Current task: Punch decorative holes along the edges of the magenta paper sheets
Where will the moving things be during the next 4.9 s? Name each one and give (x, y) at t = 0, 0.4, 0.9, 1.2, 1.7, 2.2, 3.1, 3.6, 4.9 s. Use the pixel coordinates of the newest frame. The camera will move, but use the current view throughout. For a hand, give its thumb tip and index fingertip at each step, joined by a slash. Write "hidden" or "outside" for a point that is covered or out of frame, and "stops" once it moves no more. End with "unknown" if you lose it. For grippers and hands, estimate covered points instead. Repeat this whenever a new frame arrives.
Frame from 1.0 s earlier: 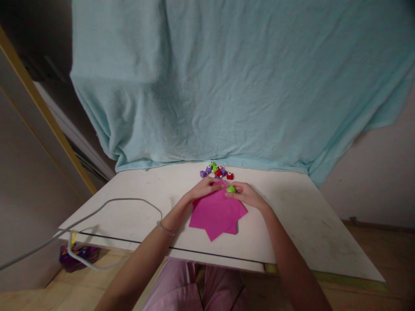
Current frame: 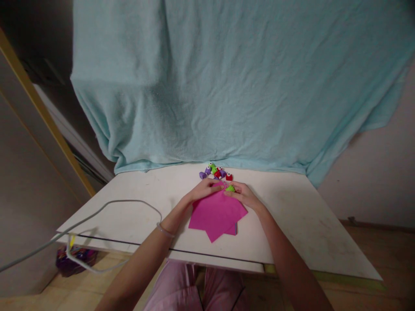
magenta paper sheet: (218, 210) (219, 210) (219, 210) (219, 210) (220, 210) (220, 210) (221, 209) (221, 189) (206, 192)
green craft punch: (230, 189) (230, 187) (232, 185) (238, 180) (249, 176) (251, 176) (250, 175) (254, 174) (238, 181)
left hand: (223, 187)/(225, 190) (224, 186)/(225, 189) (224, 186)/(223, 191) (224, 187)/(221, 192) (224, 187)/(221, 192) (224, 186)/(222, 192) (224, 185)/(221, 191) (215, 171)/(217, 173) (217, 176)/(219, 177)
right hand: (226, 194)/(226, 190) (227, 192)/(227, 189) (229, 188)/(228, 187) (235, 178)/(234, 182) (254, 172)/(240, 178) (255, 170)/(245, 178) (254, 169)/(244, 175) (258, 170)/(253, 174) (238, 178)/(238, 179)

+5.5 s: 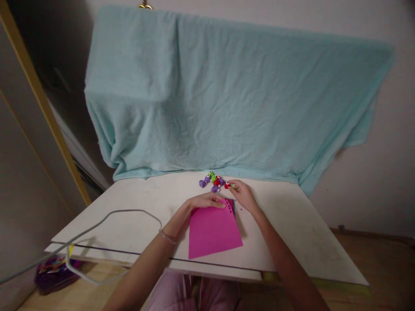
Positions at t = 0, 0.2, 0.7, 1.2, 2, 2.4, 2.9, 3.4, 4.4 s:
magenta paper sheet: (213, 228) (211, 228) (213, 231) (221, 227) (228, 219) stops
purple craft punch: (215, 189) (215, 189) (215, 188) (245, 180) (244, 185) (237, 190) (234, 191) stops
left hand: (225, 207)/(226, 211) (224, 210)/(224, 213) (225, 210)/(226, 213) (227, 200)/(230, 205) (228, 194)/(228, 198) (225, 191)/(228, 193) stops
right hand: (231, 188)/(227, 183) (225, 192)/(213, 184) (216, 195)/(215, 188) (246, 182)/(245, 178) (247, 180)/(243, 185) (239, 185)/(237, 189) (236, 188)/(233, 190) stops

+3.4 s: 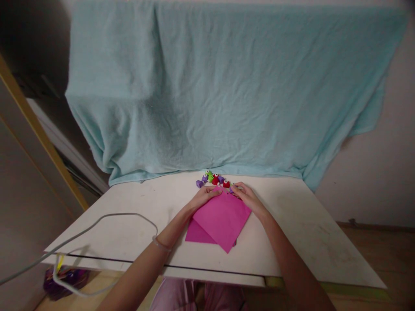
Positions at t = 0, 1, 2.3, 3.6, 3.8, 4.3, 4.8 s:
purple craft punch: (231, 191) (232, 191) (234, 196) stops
right hand: (232, 187)/(231, 189) (234, 187)/(231, 189) (233, 202)/(230, 197) (234, 205)/(231, 201) stops

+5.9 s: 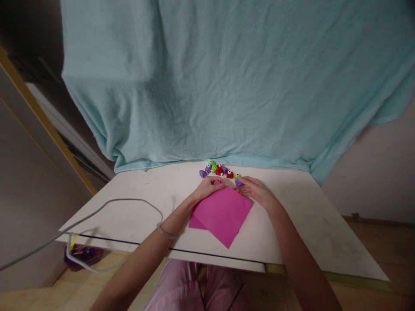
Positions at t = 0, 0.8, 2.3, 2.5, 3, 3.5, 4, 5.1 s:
left hand: (228, 185)/(228, 187) (229, 185)/(232, 180) (228, 184)/(231, 182) (228, 184)/(231, 182) (225, 180)/(224, 178) (228, 196)/(215, 186) (227, 197)/(222, 186) (227, 187)/(228, 189)
right hand: (239, 179)/(236, 181) (244, 173)/(235, 183) (241, 173)/(242, 184) (241, 173)/(241, 184) (240, 174)/(242, 186) (241, 174)/(244, 185) (241, 175)/(244, 185) (234, 183)/(233, 183)

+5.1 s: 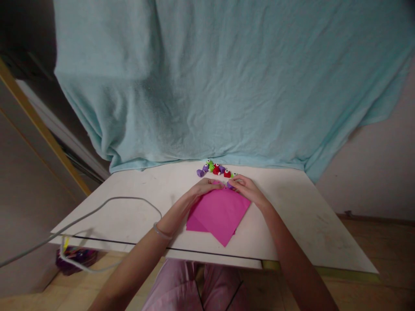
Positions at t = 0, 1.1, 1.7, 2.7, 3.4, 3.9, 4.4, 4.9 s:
right hand: (231, 182)/(231, 182) (229, 184)/(230, 184) (231, 190)/(230, 187) (231, 188)/(228, 188) (231, 189)/(229, 193) (234, 190)/(229, 185) (232, 188)/(228, 188) (234, 189)/(230, 188)

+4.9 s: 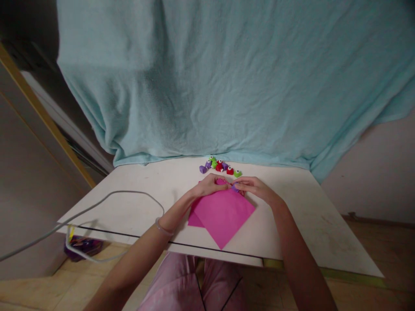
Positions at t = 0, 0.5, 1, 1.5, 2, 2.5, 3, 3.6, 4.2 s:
purple craft punch: (235, 188) (237, 186) (236, 187) (235, 185) (237, 179) (235, 181) (236, 182) (234, 183) (233, 185)
right hand: (237, 187)/(233, 186) (238, 184)/(234, 183) (238, 185)/(234, 184) (236, 187)/(234, 184) (238, 182)/(236, 176) (235, 184)/(234, 180) stops

